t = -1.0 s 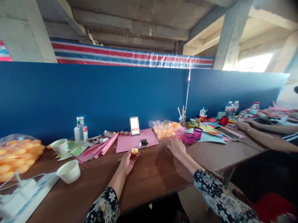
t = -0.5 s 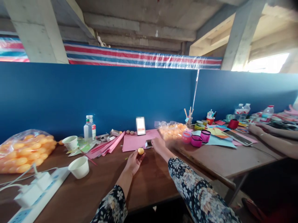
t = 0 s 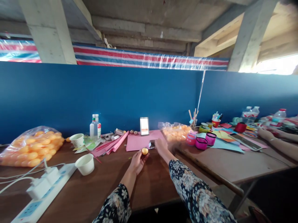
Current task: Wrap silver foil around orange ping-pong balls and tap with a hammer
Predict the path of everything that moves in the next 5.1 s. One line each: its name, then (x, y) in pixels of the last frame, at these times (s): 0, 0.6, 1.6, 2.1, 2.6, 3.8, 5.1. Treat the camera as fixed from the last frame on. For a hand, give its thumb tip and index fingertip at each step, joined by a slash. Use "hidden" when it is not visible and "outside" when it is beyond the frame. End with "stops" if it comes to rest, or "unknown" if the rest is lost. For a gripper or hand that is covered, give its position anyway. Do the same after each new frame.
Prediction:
small silver foil piece: (153, 143) (153, 143) (148, 149) (145, 150) stops

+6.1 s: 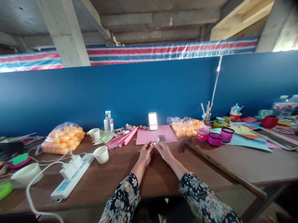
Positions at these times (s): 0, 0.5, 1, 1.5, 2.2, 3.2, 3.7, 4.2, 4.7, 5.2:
right hand: (156, 145)/(156, 147) (156, 145)/(156, 147) (156, 144)/(157, 146) (157, 145)/(157, 144) (156, 145)/(156, 143) (166, 135)/(165, 134) (163, 136)/(163, 138) (162, 135)/(162, 136) stops

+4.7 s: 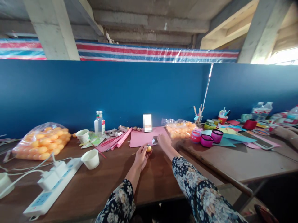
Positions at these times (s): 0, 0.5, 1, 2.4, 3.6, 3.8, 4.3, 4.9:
small silver foil piece: (156, 139) (156, 140) (154, 142) (149, 146) stops
right hand: (159, 137)/(157, 138) (160, 137)/(159, 137) (155, 143)/(154, 144) (151, 147)/(152, 150) stops

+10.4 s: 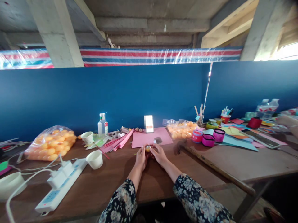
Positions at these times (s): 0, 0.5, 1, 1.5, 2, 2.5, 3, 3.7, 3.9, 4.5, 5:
small silver foil piece: (158, 140) (158, 140) (158, 140) (158, 140) (158, 140) (156, 141) (156, 141) (156, 141) (155, 142) (150, 146) (150, 145)
right hand: (151, 148)/(150, 145) (152, 147)/(150, 145) (154, 145)/(151, 145) (153, 146)/(150, 145) (161, 139)/(159, 140) (159, 142)/(159, 142) (158, 142)/(158, 140) (159, 139)/(158, 141) (156, 142)/(155, 143) (152, 147)/(152, 149) (151, 148)/(151, 150)

